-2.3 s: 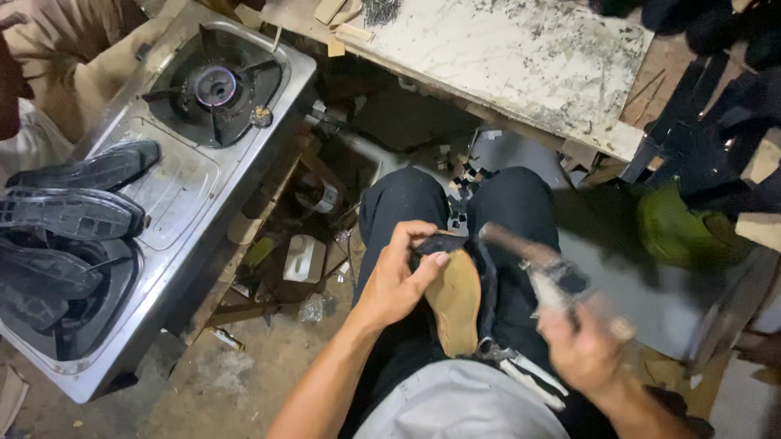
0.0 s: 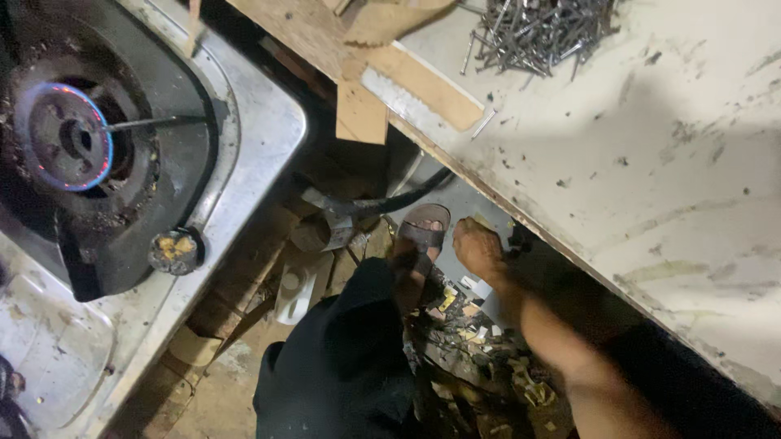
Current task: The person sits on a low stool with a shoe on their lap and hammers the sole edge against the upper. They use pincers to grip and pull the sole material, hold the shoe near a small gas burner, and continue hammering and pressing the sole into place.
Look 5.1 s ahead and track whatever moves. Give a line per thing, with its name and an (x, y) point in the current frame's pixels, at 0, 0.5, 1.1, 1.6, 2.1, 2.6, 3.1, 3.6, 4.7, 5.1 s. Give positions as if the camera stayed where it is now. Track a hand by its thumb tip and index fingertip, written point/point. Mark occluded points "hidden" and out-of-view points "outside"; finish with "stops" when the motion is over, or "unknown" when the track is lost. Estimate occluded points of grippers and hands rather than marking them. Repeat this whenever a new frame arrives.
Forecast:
right hand: (438, 215)/(441, 209) (456, 167)/(464, 158) (401, 240)/(409, 233) unknown

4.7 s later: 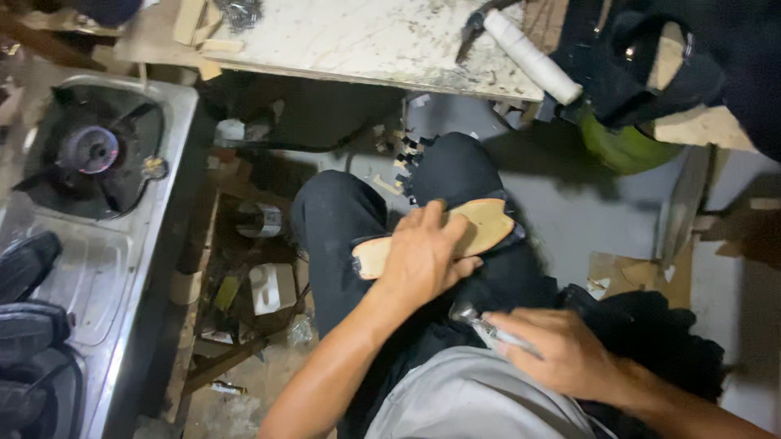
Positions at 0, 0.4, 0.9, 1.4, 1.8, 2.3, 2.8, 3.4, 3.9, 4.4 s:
black shoe on a wooden last with tan insole: (437, 239) (414, 223) (406, 235) (402, 244) (394, 235) (413, 223) (407, 226) (407, 221) (391, 233) (393, 208)
pincers with white-taped handles: (494, 333) (567, 242) (504, 249) (502, 231) (490, 206) (488, 216) (540, 211) (542, 225) (506, 236) (433, 273)
left hand: (477, 265)/(464, 229) (448, 248)/(442, 219) (437, 252)/(439, 239) (447, 261)/(444, 246) (439, 244)/(442, 229) (440, 238)/(443, 224) (436, 245)/(440, 230) (439, 236)/(434, 221) (475, 222)/(466, 195) (352, 247)/(338, 225)
right hand: (506, 346)/(500, 317) (571, 273)/(563, 238) (493, 264)/(482, 250) (488, 237)/(495, 244) (475, 220)/(485, 227) (489, 233)/(503, 226) (506, 207)/(505, 198) (497, 217)/(490, 218) (504, 243)/(492, 245) (429, 279)/(418, 278)

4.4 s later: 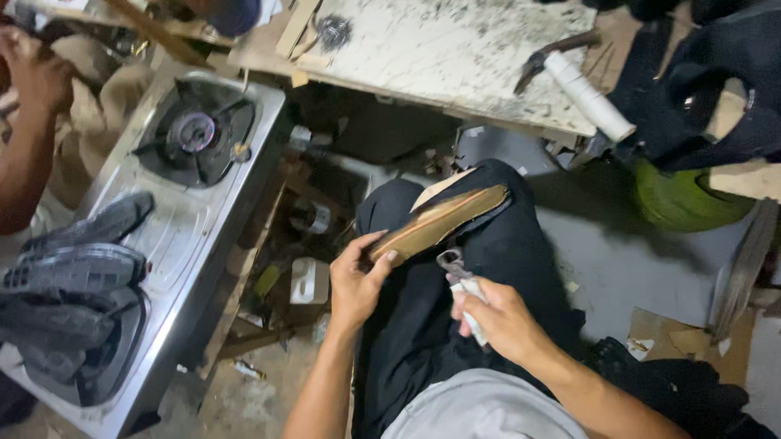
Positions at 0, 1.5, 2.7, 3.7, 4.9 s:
black shoe on a wooden last with tan insole: (437, 219) (440, 210) (449, 198) (445, 205) (426, 244)
pincers with white-taped handles: (465, 290) (444, 276) (462, 268) (463, 255) (511, 294)
left hand: (394, 249)/(384, 228) (413, 250)/(411, 225) (422, 244)/(415, 226) (411, 237)/(405, 210) (393, 238)/(407, 222)
right hand: (461, 293)/(450, 292) (446, 288)/(448, 270) (467, 277)/(470, 268) (445, 254)/(450, 247) (485, 298)/(502, 269)

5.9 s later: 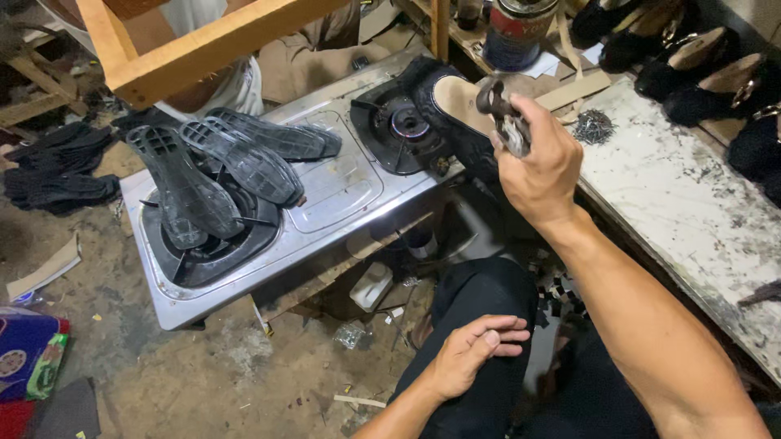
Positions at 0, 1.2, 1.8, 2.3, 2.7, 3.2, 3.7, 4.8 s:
black shoe on a wooden last with tan insole: (464, 119) outside outside outside outside outside stops
pincers with white-taped handles: (505, 119) outside outside outside outside outside outside outside
left hand: (495, 332)/(516, 318) (575, 407)/(567, 361) (585, 436)/(570, 379) outside/(643, 434) outside/(644, 428) outside outside outside
right hand: (497, 137)/(518, 100) outside outside outside outside outside outside outside

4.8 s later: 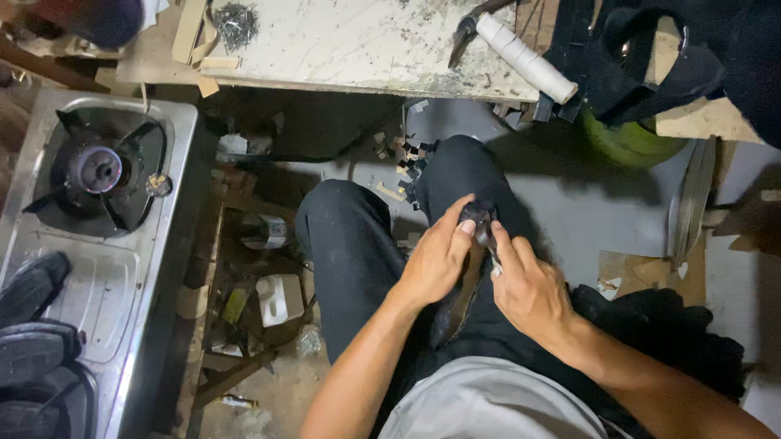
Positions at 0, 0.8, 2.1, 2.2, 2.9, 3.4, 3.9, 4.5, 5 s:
black shoe on a wooden last with tan insole: (465, 276) (471, 288) (463, 293) (445, 283) (431, 260) (433, 261) (431, 263) (428, 254) (425, 260)
hammer with white-wrapped handle: (517, 50) (517, 50) (517, 50) (517, 50) (502, 80) (513, 243) (472, 226) (564, 273) (467, 218)
pincers with white-taped handles: (493, 254) (507, 264) (508, 295) (498, 306) (499, 323) stops
left hand: (466, 226)/(468, 196) (479, 236)/(474, 212) (452, 241)/(454, 214) (431, 225)/(430, 201) (425, 198)/(423, 181) (427, 202)/(426, 188) (428, 197)/(426, 179) (368, 164)/(426, 162) (365, 164)/(423, 158)
right hand: (495, 267)/(493, 221) (504, 278)/(503, 240) (503, 311)/(500, 296) (497, 322)/(493, 298) (508, 101)/(531, 39) (478, 258)/(469, 235) (452, 241)/(464, 211) (480, 263)/(464, 240) (456, 246)/(459, 226)

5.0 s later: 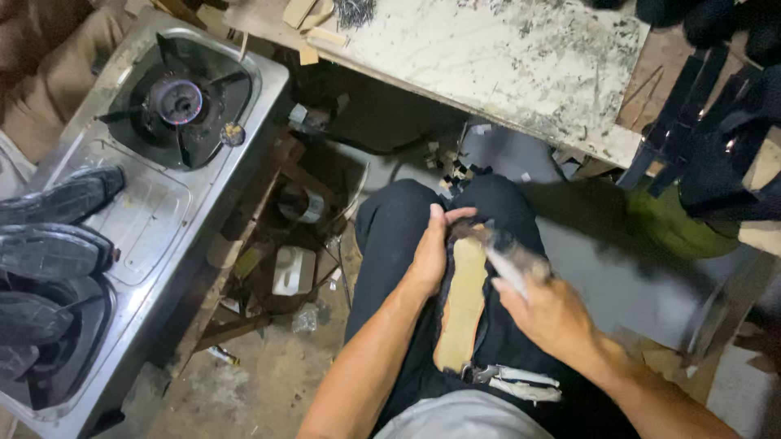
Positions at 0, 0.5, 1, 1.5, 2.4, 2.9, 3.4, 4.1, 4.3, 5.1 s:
black shoe on a wooden last with tan insole: (464, 299) (463, 298) (462, 305) (463, 315) (477, 339) (523, 355) (482, 329) (460, 291) (463, 293) (66, 140)
hammer with white-wrapped handle: (510, 268) (532, 265) (637, 136) (639, 144) stops
pincers with white-taped handles: (515, 380) (515, 380) (515, 380) (504, 397) (632, 388) (580, 380) (545, 328) (440, 49) (465, 99) (527, 235)
left hand: (436, 190)/(490, 200) (437, 192)/(493, 195) (465, 213)/(488, 206) (460, 241)/(473, 237) (479, 289)/(489, 270) (522, 335)/(532, 306) (488, 276)/(495, 258) (475, 260)/(468, 224) (473, 283)/(465, 236) (164, 104)/(138, 55)
right hand: (498, 295)/(504, 276) (514, 281)/(530, 242) (613, 180)/(631, 144) (496, 410)/(493, 388) (605, 415)/(584, 334) (574, 390)/(559, 388) (535, 337)/(539, 338) (423, 62)/(434, 53) (448, 106)/(458, 101) (519, 225)/(515, 216)

